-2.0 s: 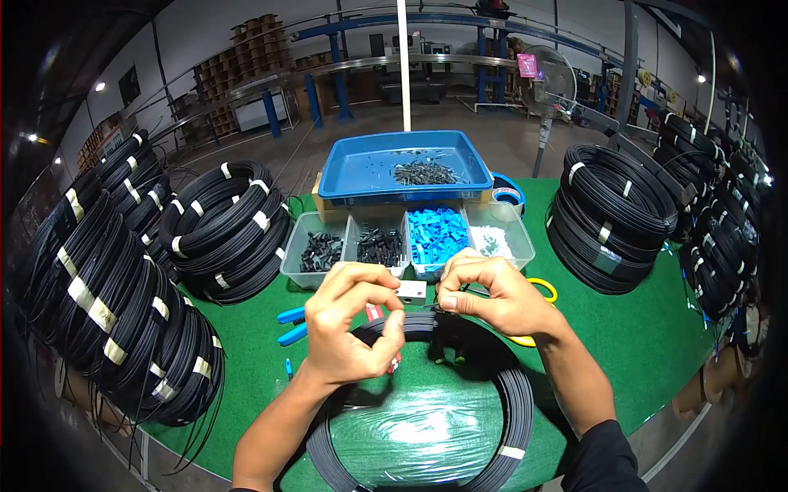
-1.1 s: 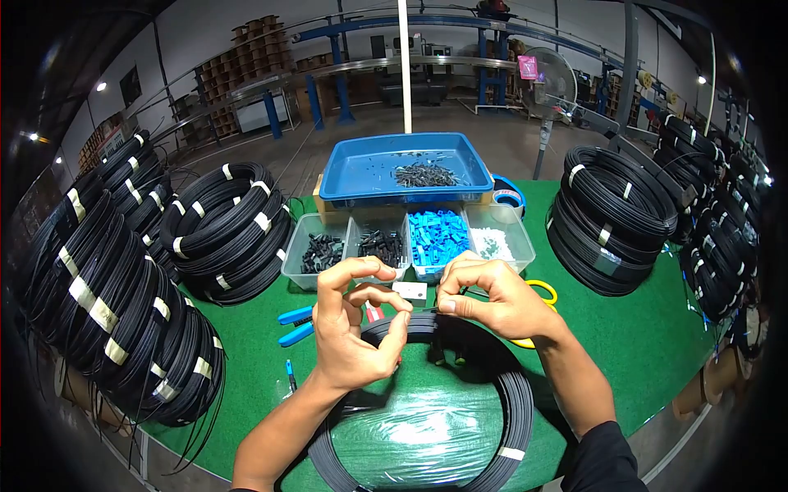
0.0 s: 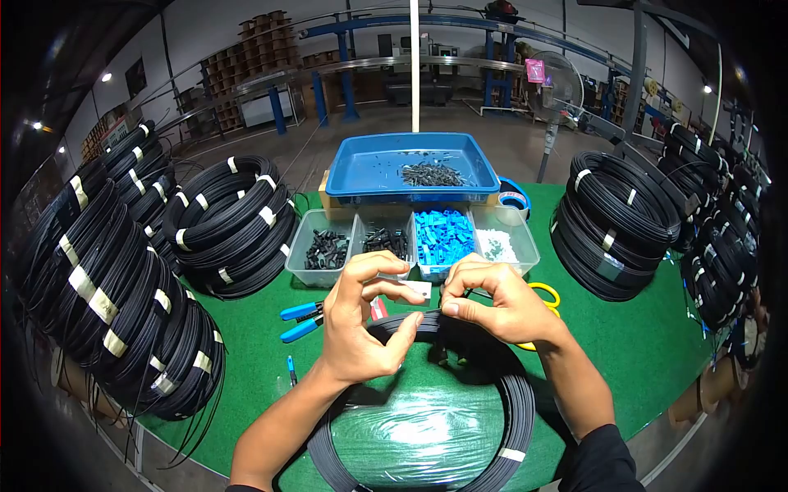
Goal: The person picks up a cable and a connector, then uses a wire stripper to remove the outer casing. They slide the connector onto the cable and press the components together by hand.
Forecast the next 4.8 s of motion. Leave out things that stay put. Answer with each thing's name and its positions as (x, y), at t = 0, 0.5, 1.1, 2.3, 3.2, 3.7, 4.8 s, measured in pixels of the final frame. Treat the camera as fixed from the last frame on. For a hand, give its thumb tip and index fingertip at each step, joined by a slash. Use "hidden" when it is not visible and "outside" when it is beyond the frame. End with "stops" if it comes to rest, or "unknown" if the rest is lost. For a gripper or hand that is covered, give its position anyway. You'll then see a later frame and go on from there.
left hand: (417, 317)/(398, 263) (382, 293)/(360, 249) (406, 303)/(392, 261) (406, 298)/(386, 257) (387, 289)/(370, 250) (401, 302)/(398, 267) (398, 303)/(366, 245)
right hand: (445, 311)/(450, 308) (449, 292)/(457, 288) (440, 299)/(448, 292) (441, 297)/(448, 291) (447, 292)/(455, 287) (439, 299)/(446, 294) (435, 300)/(437, 301)

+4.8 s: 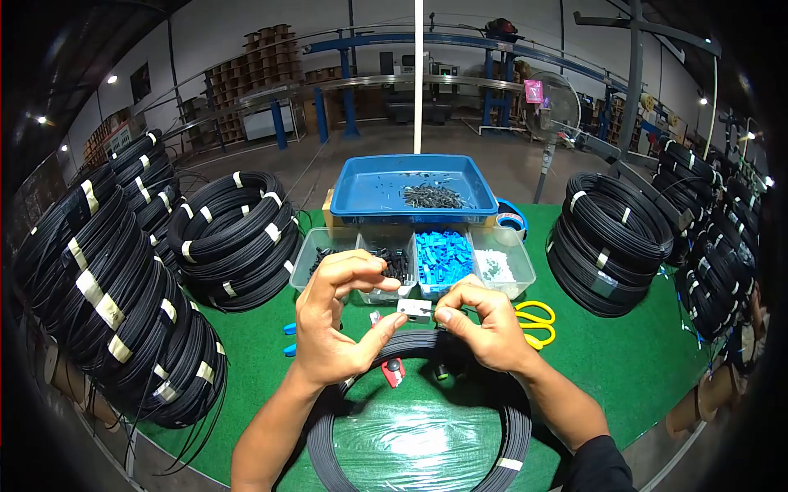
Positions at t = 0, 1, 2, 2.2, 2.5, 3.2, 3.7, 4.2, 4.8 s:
left hand: (403, 320)/(377, 265) (389, 312)/(373, 276) (410, 324)/(397, 281) (407, 322)/(395, 282) (388, 308)/(366, 268) (392, 315)/(375, 270) (382, 308)/(372, 270) (393, 313)/(377, 272) (407, 333)/(394, 290)
right hand: (438, 317)/(439, 318) (447, 314)/(452, 307) (439, 320)/(446, 315) (436, 323)/(443, 317) (444, 315)/(451, 311) (441, 317)/(448, 313) (439, 317)/(446, 314) (441, 316)/(448, 312) (443, 323)/(449, 335)

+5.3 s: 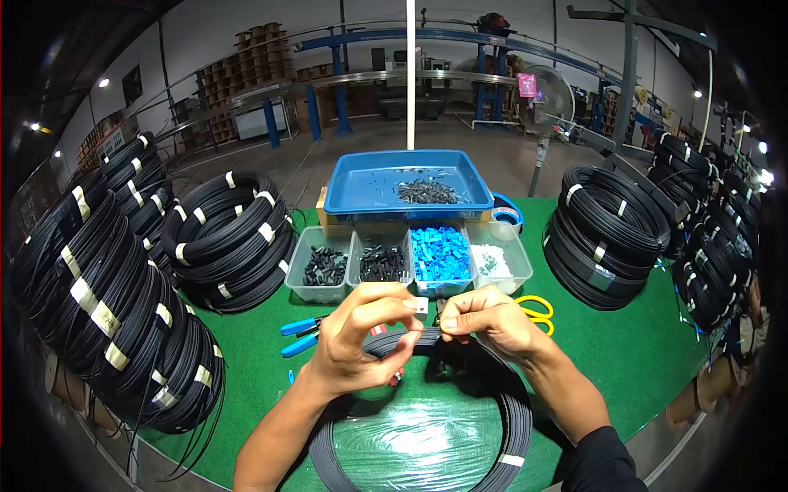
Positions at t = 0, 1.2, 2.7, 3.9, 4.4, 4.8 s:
left hand: (415, 335)/(410, 307) (418, 334)/(408, 297) (399, 327)/(381, 278) (389, 311)/(374, 276) (395, 314)/(379, 278) (400, 319)/(389, 282)
right hand: (443, 324)/(445, 337) (445, 320)/(448, 333) (445, 311)/(449, 308) (444, 311)/(454, 308) (441, 317)/(447, 313) (436, 321)/(444, 317)

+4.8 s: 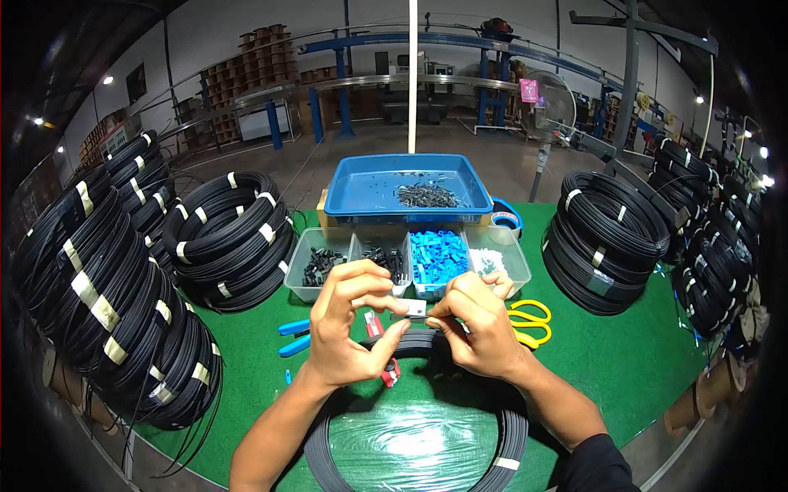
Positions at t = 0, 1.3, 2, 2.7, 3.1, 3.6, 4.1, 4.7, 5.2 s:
coiled black cable: (422, 342) (426, 341) (424, 341) (425, 340) (425, 341) (422, 340) (407, 330) (411, 332) (416, 337)
left hand: (397, 319)/(386, 282) (406, 340)/(391, 304) (401, 334)/(388, 302) (394, 328)/(381, 301) (403, 333)/(400, 314) (293, 266)/(255, 233) (354, 266)/(358, 265) (382, 254)/(383, 248) (369, 268)/(361, 261)
right hand: (432, 322)/(440, 319) (440, 330)/(443, 338) (441, 326)/(444, 337) (442, 323)/(446, 332) (436, 330)/(441, 339) (438, 307)/(443, 312) (401, 234)/(406, 234) (389, 226)/(390, 235) (414, 238)/(417, 231)

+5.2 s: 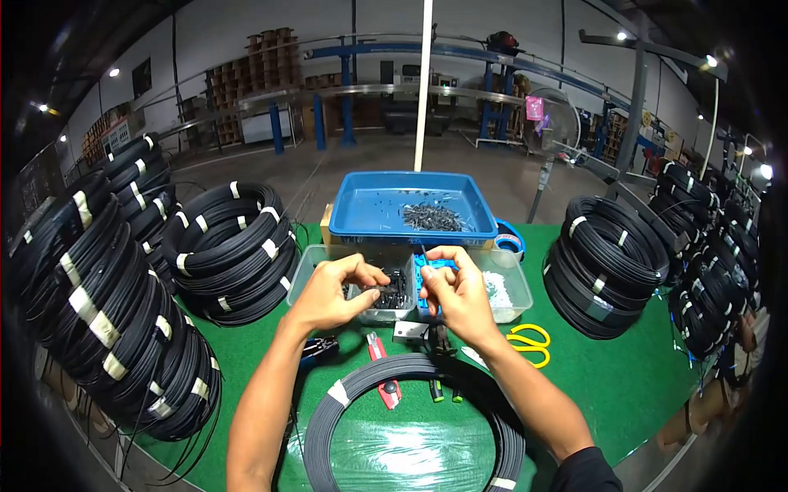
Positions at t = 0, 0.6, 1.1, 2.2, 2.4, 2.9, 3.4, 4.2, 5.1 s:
coiled black cable: (421, 365) (425, 367) (420, 355) (436, 376) stops
small black connector: hidden hidden hidden (438, 342) (438, 343) (435, 343) (433, 345) (419, 338) (422, 337)
left hand: (376, 294)/(368, 287) (391, 270)/(396, 253) (376, 276)/(381, 272) (417, 357)/(426, 342) (409, 360)/(425, 343) (408, 359)/(425, 343) (415, 356)/(429, 344) (402, 353)/(437, 328) (410, 351)/(405, 335)
right hand: (424, 268)/(426, 260) (453, 277)/(454, 270) (413, 260)/(408, 256) (451, 336)/(447, 330) (448, 344)/(445, 338) (447, 344)/(444, 338) (447, 343)/(442, 337) (464, 316)/(458, 307) (478, 330)/(476, 318)

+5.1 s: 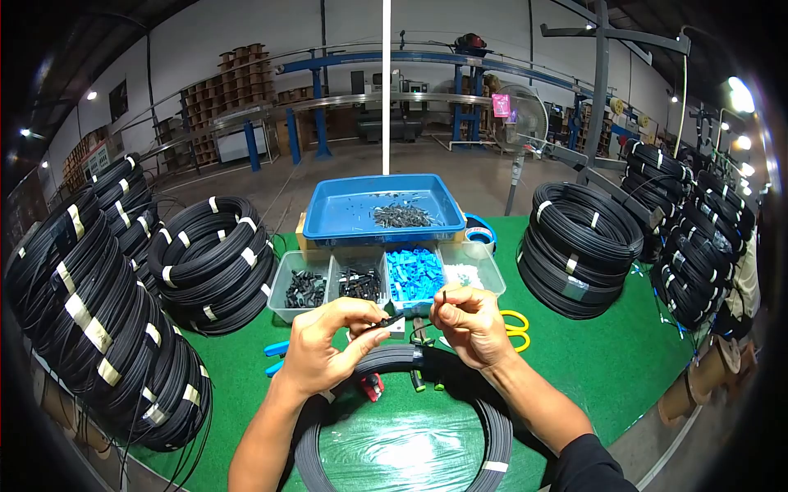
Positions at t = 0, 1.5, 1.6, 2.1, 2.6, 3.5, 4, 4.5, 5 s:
small black connector: (389, 320) (373, 324) (374, 326) (373, 326) (374, 326) (378, 325) (378, 325) (382, 328) (386, 328)
left hand: (379, 334)/(371, 318) (362, 327)/(358, 312) (364, 329)/(360, 314) (363, 329)/(357, 314) (364, 331)/(358, 316) (366, 329)/(366, 315) (366, 327)/(366, 312) (369, 327)/(368, 312) (373, 329)/(371, 316)
right hand: (444, 310)/(440, 299) (429, 337)/(413, 323) stops

